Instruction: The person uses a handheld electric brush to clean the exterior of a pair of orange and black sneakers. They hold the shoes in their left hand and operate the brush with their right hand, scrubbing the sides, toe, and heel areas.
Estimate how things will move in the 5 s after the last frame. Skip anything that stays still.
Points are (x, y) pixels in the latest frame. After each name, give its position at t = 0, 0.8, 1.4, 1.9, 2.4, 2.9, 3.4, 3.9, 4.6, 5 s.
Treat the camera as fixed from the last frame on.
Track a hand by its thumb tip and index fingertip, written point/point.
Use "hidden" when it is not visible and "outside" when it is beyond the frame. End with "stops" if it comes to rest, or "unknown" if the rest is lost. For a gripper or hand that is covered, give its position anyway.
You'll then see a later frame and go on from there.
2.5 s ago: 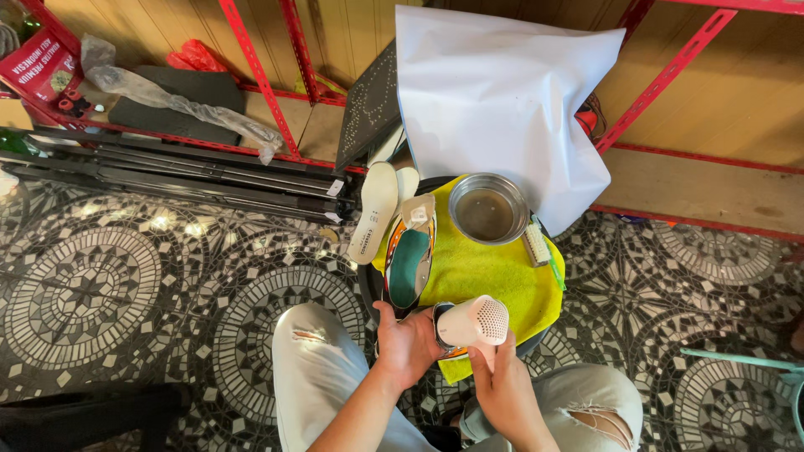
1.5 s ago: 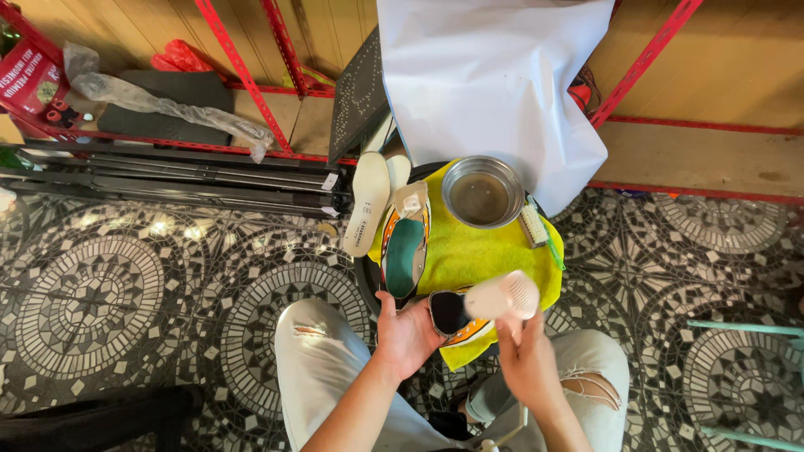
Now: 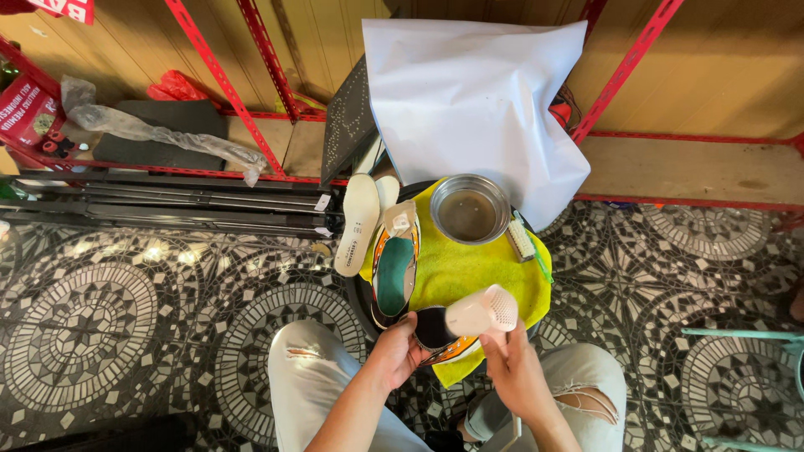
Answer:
pale pink hair dryer: (485, 314) (512, 303) (514, 308) (547, 352) (540, 350) (527, 356) (530, 359) (500, 335) (471, 316) (469, 319)
orange and black flame sneaker: (442, 335) (449, 333) (452, 333) (418, 333) (448, 334) (435, 338) (436, 336) (390, 329) (333, 341) (361, 345)
left hand: (415, 313)/(428, 311) (415, 312)/(427, 312) (420, 309)/(431, 309) (487, 310)/(493, 300) (417, 328)/(416, 313) (418, 370)/(394, 330) (418, 368)/(400, 364) (364, 360)/(343, 375) (306, 386)/(293, 410) (343, 392)/(327, 411)
right hand: (486, 339)/(495, 320) (505, 322)/(527, 316) (509, 328)/(515, 323) (541, 368)/(531, 365) (548, 368)/(532, 360) (542, 365)/(512, 391) (543, 374)/(511, 371) (504, 345)/(484, 349) (476, 328)/(470, 335) (481, 352)/(472, 340)

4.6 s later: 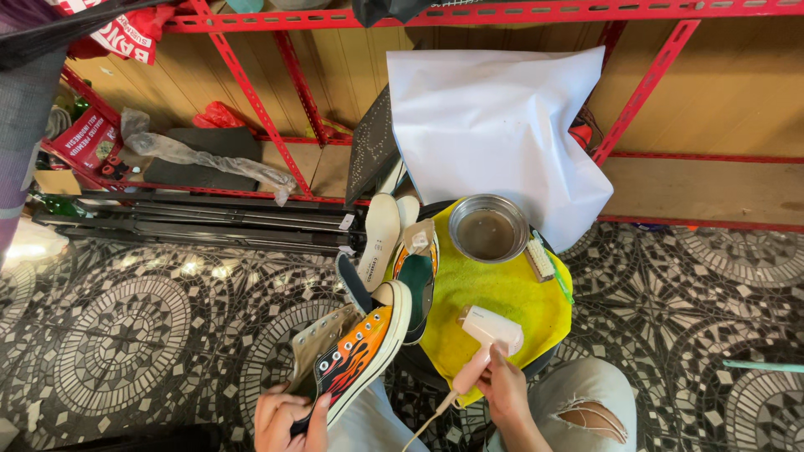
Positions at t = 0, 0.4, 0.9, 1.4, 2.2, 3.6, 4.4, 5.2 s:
orange and black flame sneaker: (354, 352) (378, 360) outside (534, 387) (558, 369) (499, 367) (505, 379) (493, 388)
left hand: (328, 394)/(315, 416) (362, 401)/(347, 419) outside (497, 386)/(513, 382) (507, 393)/(514, 384) (456, 287)/(457, 291) (482, 308)/(452, 261) (441, 300)/(431, 309)
right hand: (496, 347)/(491, 354) (501, 371)/(492, 359) (562, 426)/(460, 411) (571, 372)/(514, 344) (609, 360)/(541, 331) (485, 315)/(444, 337) (494, 317)/(439, 359) (479, 326)/(440, 342)

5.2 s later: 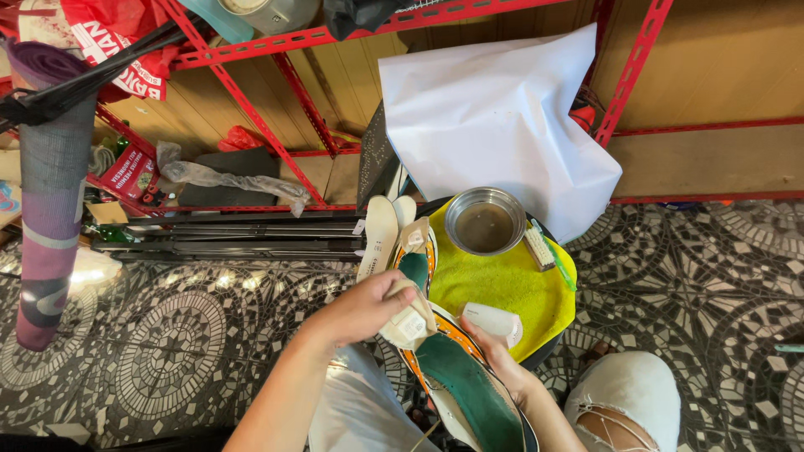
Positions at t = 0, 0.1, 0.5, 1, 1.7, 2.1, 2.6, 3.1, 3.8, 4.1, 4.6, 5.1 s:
pale pink hair dryer: (494, 324) (494, 324) (494, 324) (494, 324) (494, 324) (494, 324) (494, 324) (494, 324) (498, 328) (519, 331) (602, 405) (579, 393)
orange and black flame sneaker: (457, 374) (453, 376) (459, 377) (457, 377) (469, 320) (461, 308) (406, 278) (394, 283) (396, 266) stops
orange and black flame sneaker: (415, 259) (415, 259) (415, 259) (415, 259) (403, 281) (377, 282) (325, 294) (336, 311) (399, 312) (405, 312) (464, 317) (479, 324)
left hand: (415, 293)/(407, 302) (424, 304)/(413, 312) (422, 295)/(417, 312) (410, 287)/(391, 272) (426, 336)/(415, 325) (402, 327)/(383, 339) (357, 360)/(338, 380) (364, 384)/(342, 402) (410, 393)/(387, 402) (402, 382)/(404, 375) (441, 367)/(427, 364) (447, 369)/(452, 359)
right hand: (459, 317)/(424, 335) (458, 321)/(431, 332) (459, 319)/(420, 345) (464, 319)/(425, 376) (514, 278)/(478, 284) (495, 270)/(469, 283) (444, 248)/(429, 266) (429, 255)/(433, 284) (467, 341)/(493, 365) (492, 349)/(493, 354) (559, 424)/(568, 433) (546, 401)/(540, 425)

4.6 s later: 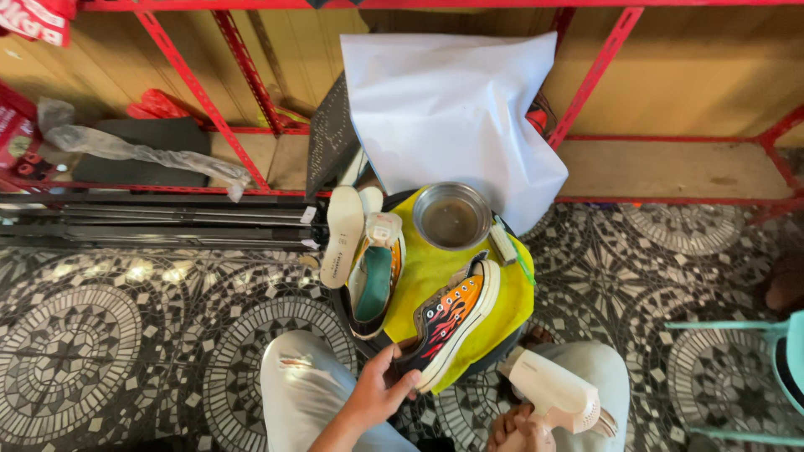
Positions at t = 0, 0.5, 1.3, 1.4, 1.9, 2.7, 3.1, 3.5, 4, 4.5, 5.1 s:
pale pink hair dryer: (551, 392) (543, 383) (519, 356) (521, 354) (516, 351) (511, 347) (510, 346) (512, 344) (497, 340) (495, 344) (490, 346)
left hand: (418, 371)/(401, 368) (419, 371)/(420, 359) (414, 370)/(414, 353) (414, 371)/(414, 352) (416, 371)/(415, 353) (416, 372)/(413, 356) (416, 372)/(413, 357) (415, 373)/(411, 357) (416, 372)/(410, 357) (441, 408)/(418, 352) (429, 381)/(410, 359)
right hand: (519, 414)/(526, 421) (520, 399)/(513, 421) (506, 381)/(495, 390) (511, 382)/(495, 391) (503, 377)/(494, 389) (497, 372)/(489, 384) (496, 371)/(490, 382) (495, 371)/(491, 382) (486, 366)/(477, 373) (468, 370)/(465, 404) (478, 358)/(474, 387)

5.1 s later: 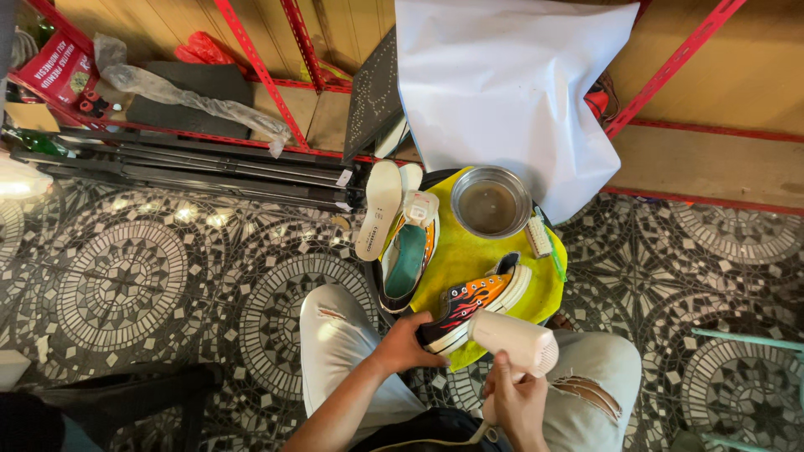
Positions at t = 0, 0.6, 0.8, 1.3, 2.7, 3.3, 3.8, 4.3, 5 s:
pale pink hair dryer: (513, 344) (502, 322) (511, 308) (524, 310) (486, 331) (518, 318) (508, 327) (484, 340) (516, 321)
left hand: (449, 363)/(433, 340) (441, 361)/(434, 325) (441, 350)/(436, 313) (442, 351)/(435, 317) (445, 375)/(434, 339) (447, 365)/(430, 323) (453, 359)/(432, 305) (449, 381)/(434, 339) (453, 375)/(451, 332)
right hand: (499, 352)/(491, 377) (488, 334)/(493, 340) (497, 323)/(501, 328) (512, 329)/(520, 325) (480, 352)/(494, 333) (506, 333)/(526, 324) (495, 345)/(514, 325) (477, 363)/(482, 336) (501, 340)/(530, 321)

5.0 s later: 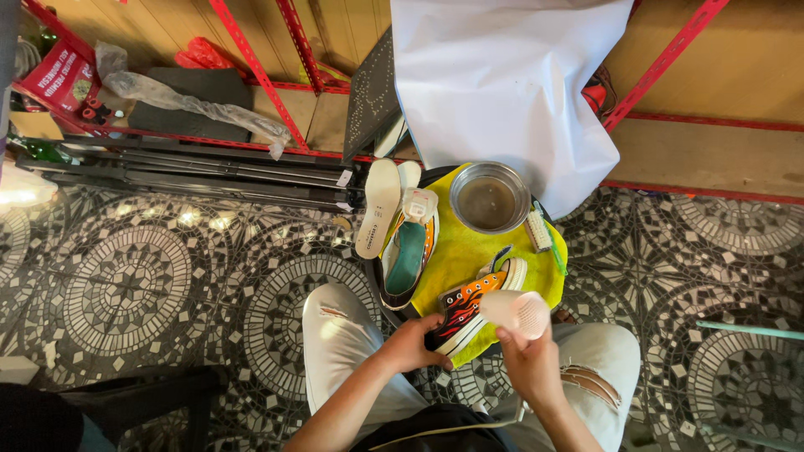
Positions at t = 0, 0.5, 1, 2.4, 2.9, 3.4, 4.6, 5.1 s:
pale pink hair dryer: (515, 314) (496, 333) (479, 338) (507, 317) (530, 312) (521, 314) (480, 317) (447, 305)
orange and black flame sneaker: (471, 305) (478, 300) (480, 299) (468, 309) (471, 306) (471, 306) (510, 311) (491, 317)
left hand: (453, 369)/(450, 326) (444, 344)/(451, 323) (411, 312)/(446, 334) (405, 282)/(458, 300) (407, 274)/(464, 297) (452, 305)/(456, 302) (466, 372)/(465, 324) (452, 346)/(453, 320)
right hand: (500, 333)/(529, 314) (485, 355)/(507, 328) (472, 359)/(486, 334) (493, 333)/(510, 324) (514, 324)/(533, 316) (509, 332)/(515, 335) (464, 344)/(478, 317) (513, 315)/(530, 321)

